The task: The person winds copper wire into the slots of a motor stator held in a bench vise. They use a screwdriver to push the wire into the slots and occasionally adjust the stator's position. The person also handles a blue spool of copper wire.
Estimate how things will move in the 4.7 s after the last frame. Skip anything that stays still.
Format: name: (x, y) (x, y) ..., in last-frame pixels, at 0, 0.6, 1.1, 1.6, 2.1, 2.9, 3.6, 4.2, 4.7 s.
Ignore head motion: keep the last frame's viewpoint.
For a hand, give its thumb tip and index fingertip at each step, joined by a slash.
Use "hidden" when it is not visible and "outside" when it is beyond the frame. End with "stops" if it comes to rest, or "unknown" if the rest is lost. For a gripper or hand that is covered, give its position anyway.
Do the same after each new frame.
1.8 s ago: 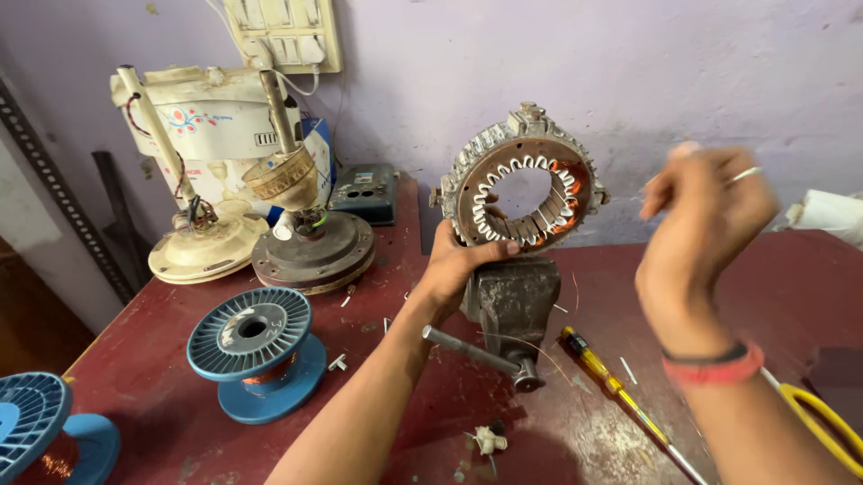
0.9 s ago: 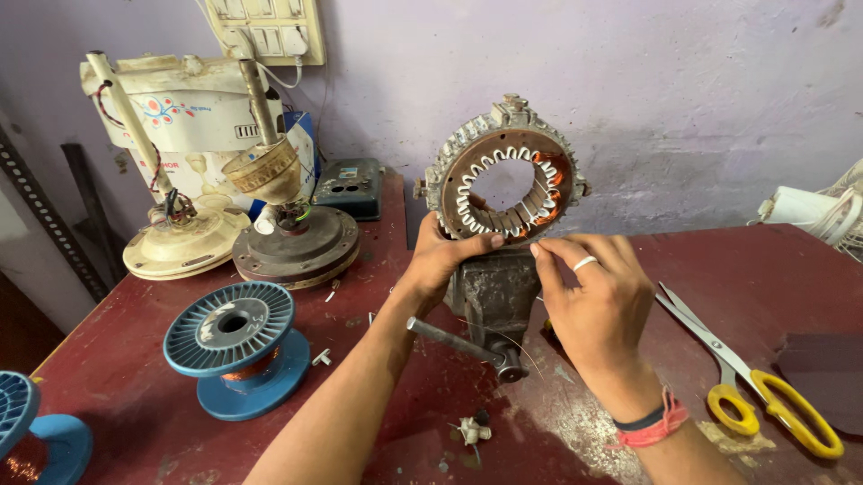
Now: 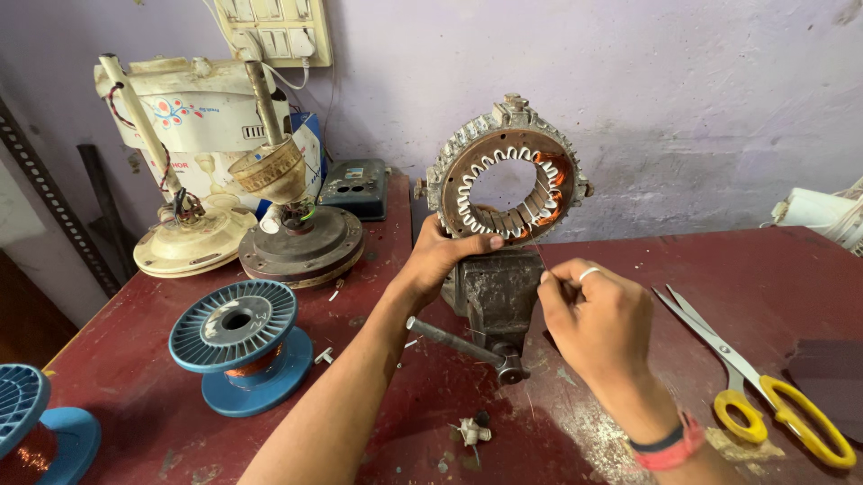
thin copper wire strand: (542, 273) (531, 339) (528, 253) (534, 283) (509, 272) (503, 232) (517, 235) (510, 256) (492, 235)
left hand: (497, 241)/(493, 224) (495, 239)/(493, 222) (498, 240)/(496, 222) (496, 240)/(493, 219) (502, 247)/(497, 215) (502, 249)/(499, 217) (503, 245)/(494, 212) (505, 244)/(494, 208) (498, 242)/(486, 206)
right hand: (547, 275)/(547, 282) outside/(560, 476) (541, 263)/(553, 259) (548, 298)/(563, 297) (515, 286)/(519, 288) (506, 221)/(507, 213) (519, 213)/(503, 203) (523, 214)/(504, 204) (505, 231)/(490, 208)

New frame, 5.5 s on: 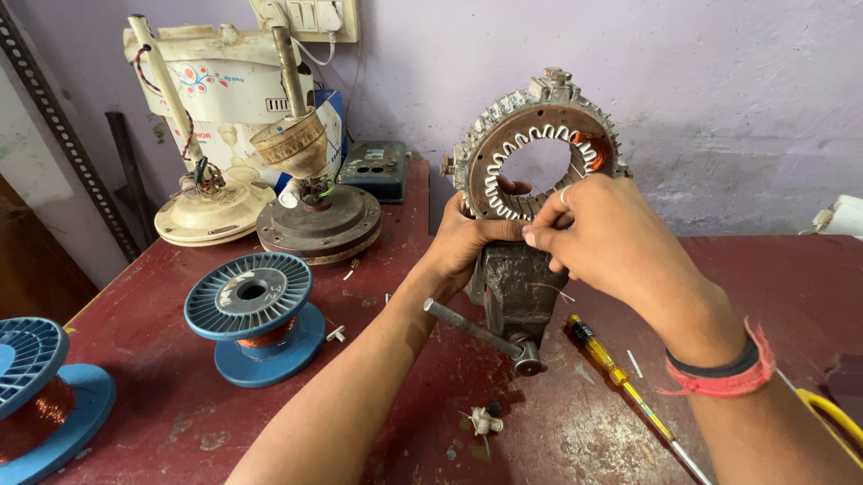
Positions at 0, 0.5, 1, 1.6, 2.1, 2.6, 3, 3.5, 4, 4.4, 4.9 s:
thin copper wire strand: (529, 242) (528, 240) (527, 252) (532, 251) (521, 261) (555, 249) (538, 259) (539, 240) (546, 231) (556, 239) (550, 238)
left hand: (528, 230)/(520, 189) (530, 231)/(522, 189) (530, 234)/(524, 188) (528, 232)/(521, 189) (530, 233)/(521, 190) (476, 152)/(409, 66) (496, 253)/(529, 211) (511, 295)/(528, 255) (534, 258)/(534, 223) (529, 256)/(532, 226) (529, 262)/(527, 211)
right hand: (527, 232)/(535, 235) (549, 207)/(536, 181) (564, 198)/(538, 166) (574, 207)/(542, 173) (557, 215)/(532, 184) (568, 207)/(553, 181) (593, 221)/(554, 188) (564, 212)/(546, 192) (651, 129)/(617, 133) (662, 137)/(556, 142) (656, 138)/(558, 162)

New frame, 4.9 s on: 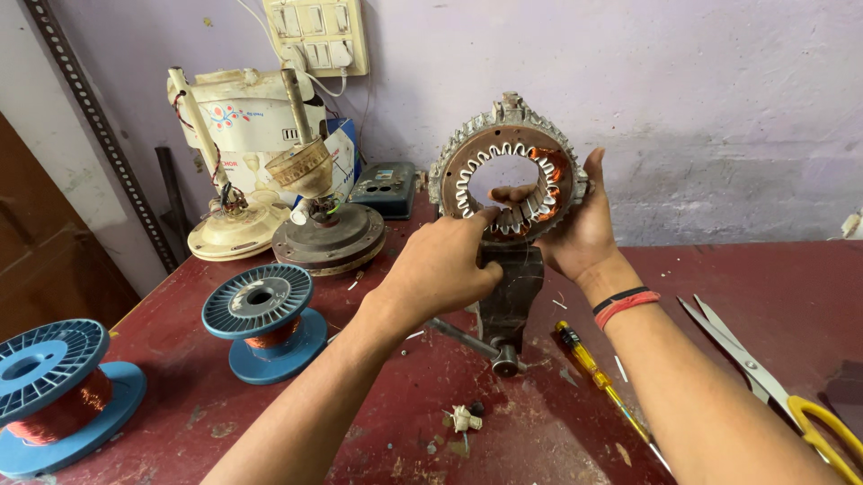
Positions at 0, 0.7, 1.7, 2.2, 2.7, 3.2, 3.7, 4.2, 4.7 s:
thin copper wire strand: (510, 242) (515, 242) (517, 250) (517, 238) (526, 238) (536, 229) (529, 211) (500, 291) (522, 233)
left hand: (489, 265)/(490, 219) (498, 245)/(487, 266) (481, 260)/(480, 222) (505, 249)/(505, 203) (533, 234)/(515, 251) (540, 229)/(524, 263) (526, 204)/(529, 243) (506, 186)/(526, 206) (547, 237)/(530, 266)
right hand: (609, 150)/(522, 174) (606, 152)/(527, 159) (606, 154)/(526, 157) (604, 149)/(529, 161) (604, 152)/(528, 166) (602, 155)/(526, 159) (615, 147)/(517, 183) (609, 150)/(511, 189) (607, 156)/(524, 158)

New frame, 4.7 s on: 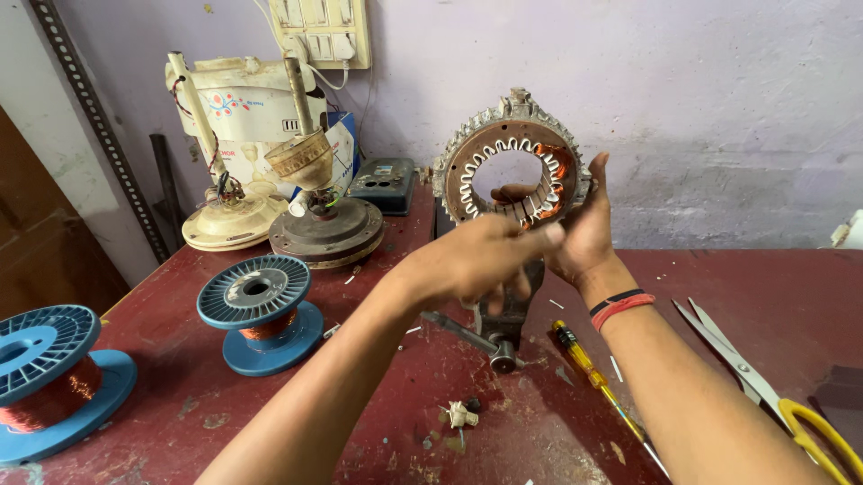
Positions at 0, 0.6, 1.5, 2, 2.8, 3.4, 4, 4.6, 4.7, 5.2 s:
thin copper wire strand: (526, 229) (497, 219) (495, 217) (506, 225) (515, 263) (490, 238) (503, 207) (487, 215) stops
left hand: (552, 233)/(533, 263) (484, 230)/(491, 203) (485, 216)/(491, 193) (508, 221)/(505, 210) (416, 142)/(454, 169) (425, 140)/(477, 159) (428, 142)/(487, 160) stops
right hand: (612, 156)/(528, 155) (618, 151)/(517, 172) (627, 152)/(524, 171) (626, 151)/(522, 174) (657, 83)/(653, 123) (489, 240)/(506, 238) (505, 209)/(509, 204) (490, 222)/(499, 211) (486, 219)/(494, 210) (491, 215)/(497, 205)

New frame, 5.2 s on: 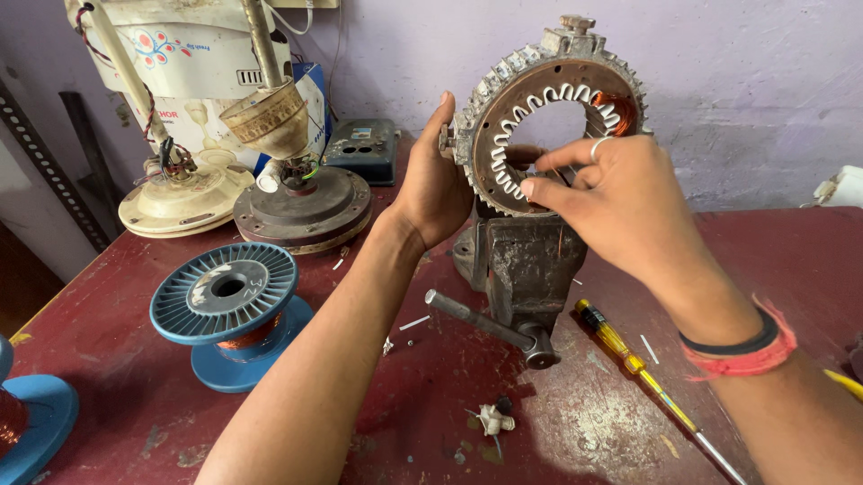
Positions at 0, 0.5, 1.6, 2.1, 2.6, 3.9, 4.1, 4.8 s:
thin copper wire strand: (529, 181) (529, 203) (557, 197) (560, 195) (559, 199) (572, 218) (576, 222) (567, 212)
left hand: (446, 95)/(522, 124) (449, 98)/(517, 118) (516, 206)/(526, 168) (538, 208)/(521, 174) (536, 210)/(536, 183) (532, 211)/(533, 183) (534, 212)/(533, 182) (530, 210)/(529, 177)
right hand: (537, 189)/(542, 176) (530, 211)/(544, 214) (564, 190)/(578, 214) (569, 185)/(586, 215) (572, 193)/(590, 197) (581, 237)/(606, 260) (584, 244)/(612, 267) (646, 214)/(672, 196)

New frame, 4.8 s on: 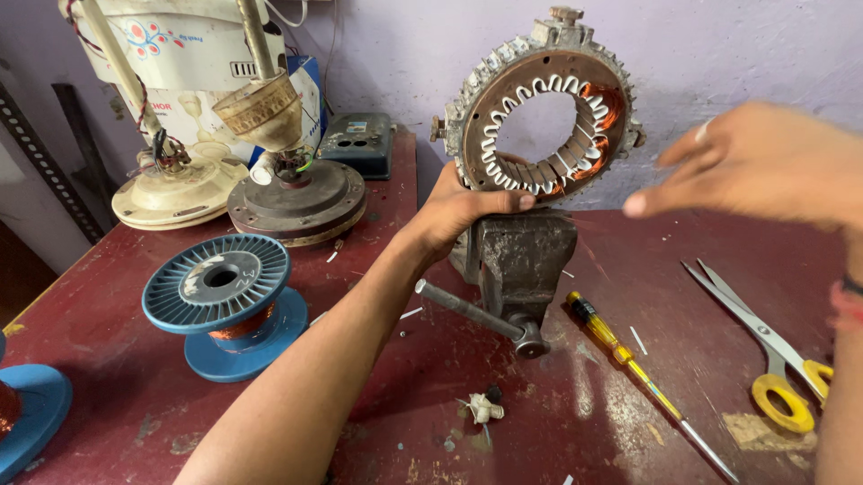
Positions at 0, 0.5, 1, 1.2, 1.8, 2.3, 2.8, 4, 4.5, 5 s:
thin copper wire strand: (564, 205) (587, 241) (549, 197) (544, 196) (533, 239) (538, 243) (558, 372) (559, 260) (544, 379) (545, 246)
left hand: (527, 203)/(526, 170) (528, 203)/(530, 169) (532, 198)/(526, 160) (530, 191)/(522, 158) (526, 217)/(511, 164) (533, 220)/(520, 178) (532, 211)/(518, 168) (532, 217)/(510, 182) (526, 219)/(511, 185) (528, 217)/(513, 178)
right hand: (642, 208)/(669, 191) (569, 183)/(555, 110) (559, 187)/(550, 132) (556, 182)/(541, 130) (557, 211)/(557, 172) (563, 225)/(570, 225) (611, 448)/(614, 466) (576, 235)/(563, 251) (570, 465)/(572, 464) (580, 173)/(548, 156)

